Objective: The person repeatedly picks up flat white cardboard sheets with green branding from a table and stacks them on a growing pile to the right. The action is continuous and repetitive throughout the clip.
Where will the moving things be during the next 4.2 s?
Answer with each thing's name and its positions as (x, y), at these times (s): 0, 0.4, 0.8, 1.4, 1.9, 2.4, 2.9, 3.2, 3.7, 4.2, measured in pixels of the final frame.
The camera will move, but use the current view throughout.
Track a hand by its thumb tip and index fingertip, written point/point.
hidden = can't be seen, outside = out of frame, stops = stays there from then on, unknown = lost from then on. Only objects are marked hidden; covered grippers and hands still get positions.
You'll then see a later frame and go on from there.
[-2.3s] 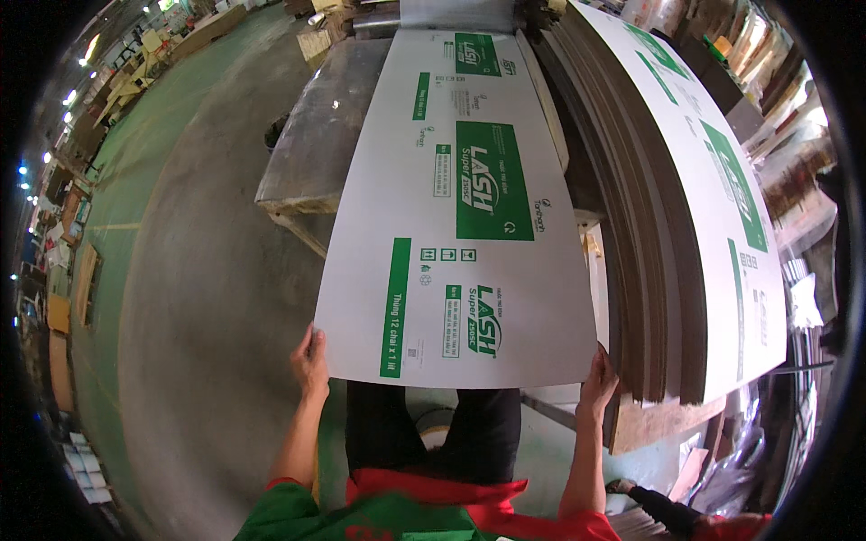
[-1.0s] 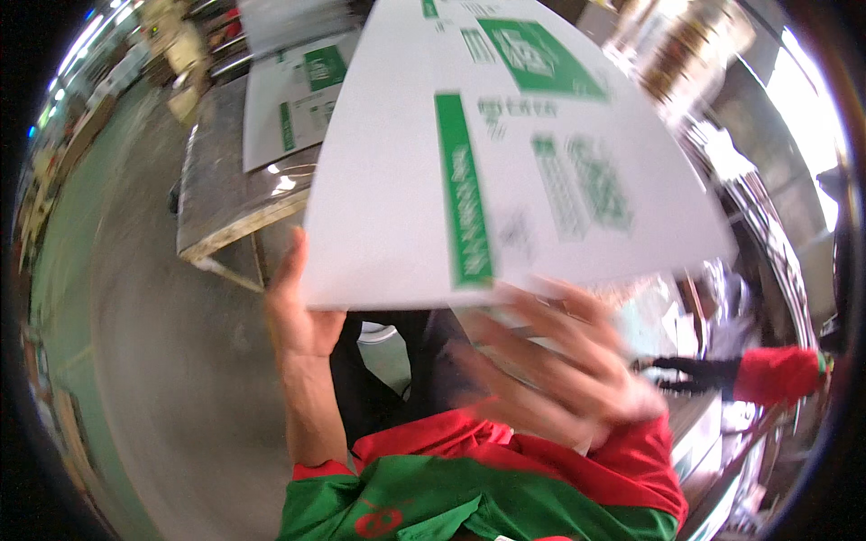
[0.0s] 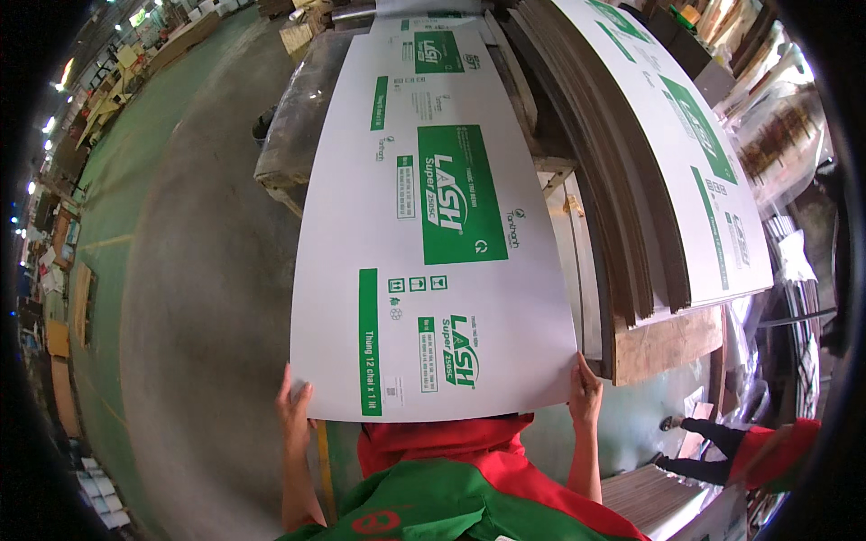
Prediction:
white cardboard sheet with green print: (422, 196) (424, 170) (445, 115) (532, 268) (532, 268) (532, 268) (532, 268) (532, 268) hidden hidden
white cardboard sheet with green print: (683, 142) (683, 142) (683, 142) (661, 165) (593, 197) (436, 230) (438, 245) (450, 268) (450, 205) (448, 157)
left hand: (308, 387)/(293, 367) (296, 361)/(287, 346) (326, 258)/(317, 252) (569, 244)/(571, 250) (421, 312)/(417, 298) (311, 400)/(320, 394) (342, 422)/(325, 400) (352, 457)/(332, 432) (354, 356)/(337, 342) (401, 269)/(384, 253)
right hand: (575, 368)/(579, 353) (574, 367)/(578, 354) (567, 256)/(567, 250) (648, 265)/(651, 235) (726, 387)/(725, 377) (589, 381)/(592, 363) (580, 396)/(582, 379) (594, 428)/(595, 412) (590, 340)/(591, 331) (558, 277)/(567, 270)

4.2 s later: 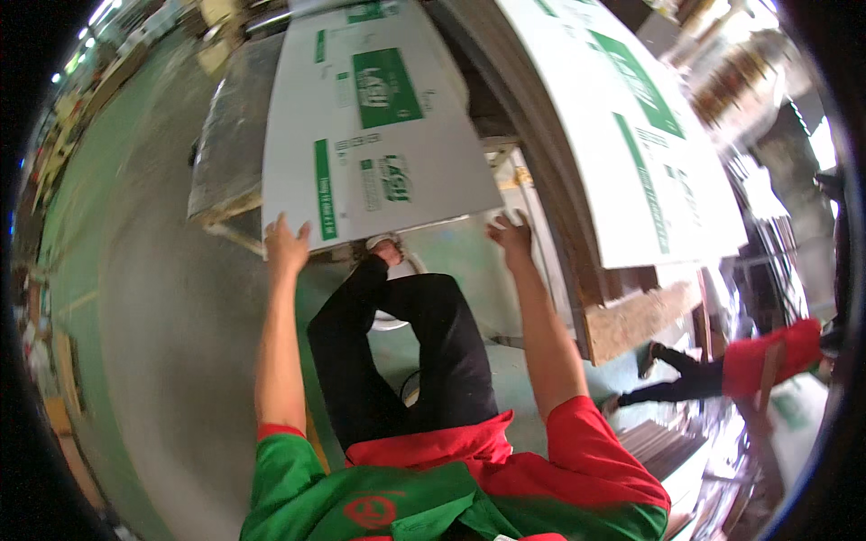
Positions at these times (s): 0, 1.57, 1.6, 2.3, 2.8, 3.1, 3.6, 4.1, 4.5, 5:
white cardboard sheet with green print: (368, 115) (335, 12) (335, 12) (335, 12) hidden hidden hidden hidden hidden hidden
white cardboard sheet with green print: (625, 115) (354, 228) (355, 232) (333, 213) (352, 106) (390, 77) stops
white cardboard sheet with green print: hidden hidden hidden (659, 64) (659, 64) (659, 64) (640, 117) (449, 135) (333, 183) (331, 151)
left hand: (321, 229)/(304, 217) (290, 409)/(279, 394) (290, 409)/(276, 393) (281, 437)/(268, 421) (263, 263)/(252, 256) (296, 255)/(271, 239) (360, 254)/(403, 224) (273, 374)/(268, 329) (267, 364)/(253, 344) (259, 379)/(247, 364)
right hand: (500, 216)/(510, 209) (547, 335)/(548, 318) (546, 334)/(547, 318) (567, 377)/(564, 363) (513, 215)/(515, 211) (574, 246)/(601, 216) (574, 344)/(570, 317) (699, 344)/(695, 321) (536, 300)/(534, 285) (544, 323)/(541, 310)

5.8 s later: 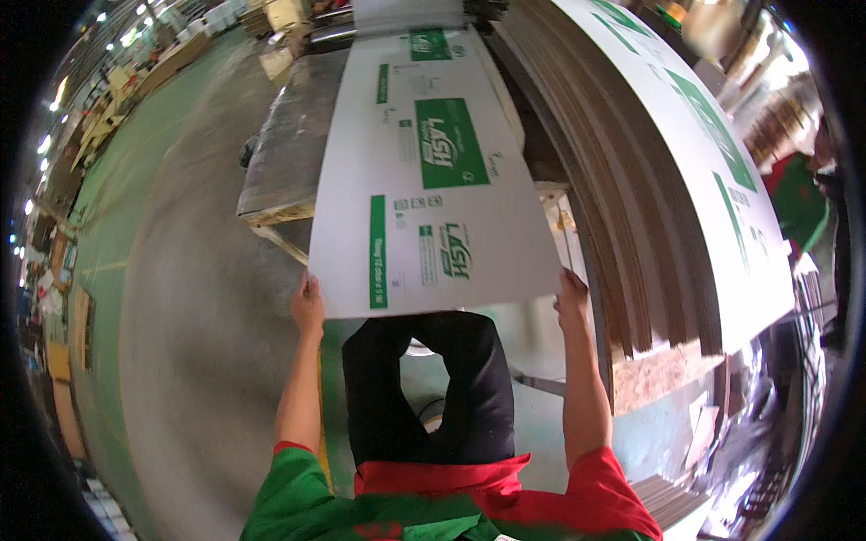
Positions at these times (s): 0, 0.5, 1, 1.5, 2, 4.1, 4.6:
white cardboard sheet with green print: (426, 156) (465, 142) (465, 142) (465, 142) (465, 142) hidden hidden
white cardboard sheet with green print: (701, 142) (710, 163) (669, 172) (531, 210) (408, 248) (383, 204) (383, 204)
white cardboard sheet with green print: hidden hidden hidden (751, 217) (751, 217) (663, 289) (458, 273)
left hand: (316, 280)/(305, 276) (412, 343)/(406, 330) (441, 343)/(501, 329) (349, 425)/(355, 390) (311, 424)/(296, 397) (537, 377)/(538, 356) (355, 421)/(359, 404)
right hand: (560, 273)/(562, 269) (707, 342)/(736, 319) (601, 404)/(606, 383) (712, 420)/(715, 402) (571, 394)/(574, 377) (698, 434)/(717, 408) (652, 388)/(654, 379)

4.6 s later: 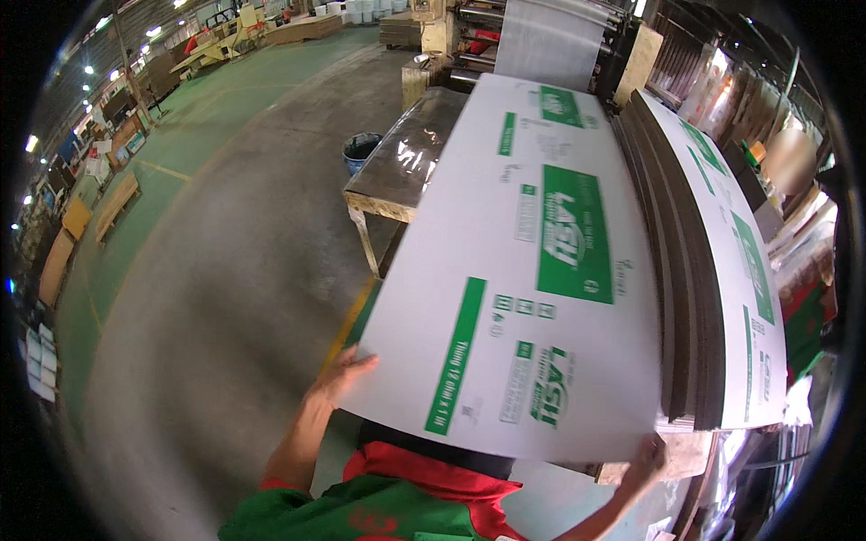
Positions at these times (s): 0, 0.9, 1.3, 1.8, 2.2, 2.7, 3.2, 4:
white cardboard sheet with green print: (534, 243) (499, 248) (520, 213) (533, 177) stops
white cardboard sheet with green print: (737, 257) (737, 257) (737, 257) (737, 257) (720, 231) (616, 268) (498, 247) (505, 246)
left hand: (378, 357)/(385, 351) (331, 373)/(325, 354) (391, 287)/(378, 280) (446, 285)/(439, 266) (528, 303)/(538, 288) (434, 303)/(451, 271) (357, 339)/(355, 324) (339, 350)/(337, 353)
right hand: (646, 443)/(650, 438) (575, 470)/(577, 461) (597, 368)/(596, 366) (632, 364)/(651, 352) (705, 331)/(713, 314) (696, 462)/(703, 456) (579, 421)/(590, 406) (579, 442)/(583, 433)

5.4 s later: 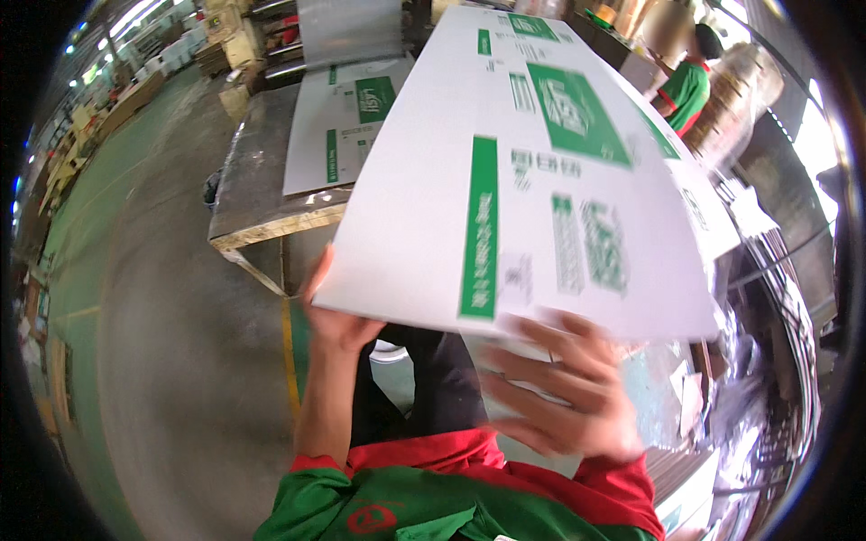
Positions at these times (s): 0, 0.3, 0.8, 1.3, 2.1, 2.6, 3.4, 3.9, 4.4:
white cardboard sheet with green print: (521, 149) (498, 168) (344, 211) (336, 238) (371, 173) (343, 76) stops
white cardboard sheet with green print: (677, 162) (677, 162) (677, 162) (677, 162) (677, 162) (615, 134) (499, 194) (361, 213) (352, 252)
left hand: (332, 259)/(378, 244) (299, 350)/(306, 306) (268, 385)/(257, 371) (263, 434)/(252, 416) (281, 299)/(273, 295) (315, 298)/(314, 293) (377, 297)/(384, 295) (300, 372)/(306, 368) (286, 440)/(280, 426)
right hand: (551, 373)/(555, 349) (693, 342)/(688, 334) (529, 343)/(527, 330) (536, 362)/(530, 348) (512, 260)/(512, 258) (686, 204)/(687, 228) (711, 305)/(702, 301) (601, 327)/(602, 314) (540, 380)/(544, 362)

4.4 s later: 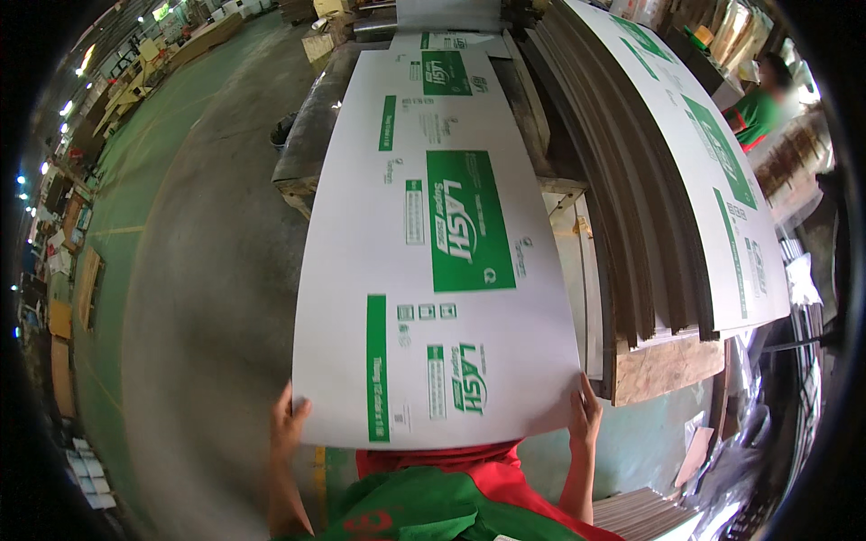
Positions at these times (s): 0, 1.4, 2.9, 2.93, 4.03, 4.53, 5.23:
white cardboard sheet with green print: (430, 223) (443, 44) (443, 44) (443, 44) hidden hidden hidden
white cardboard sheet with green print: (704, 162) (714, 182) (441, 225) (442, 228) (456, 139) (471, 120) (471, 120)
white cardboard sheet with green print: hidden hidden (706, 166) (706, 166) (706, 166) (697, 178) (556, 192)
left hand: (309, 397)/(306, 381) (471, 289)/(469, 282) (316, 389)/(302, 365) (315, 394)/(300, 370) (349, 236)/(331, 227) (528, 277)/(533, 277) (352, 348)/(365, 342)
right hand: (575, 394)/(584, 376) (743, 254)/(738, 280) (580, 394)/(584, 374) (581, 399)/(584, 380) (563, 247)/(567, 240) (731, 269)/(726, 295) (707, 378)/(712, 363)

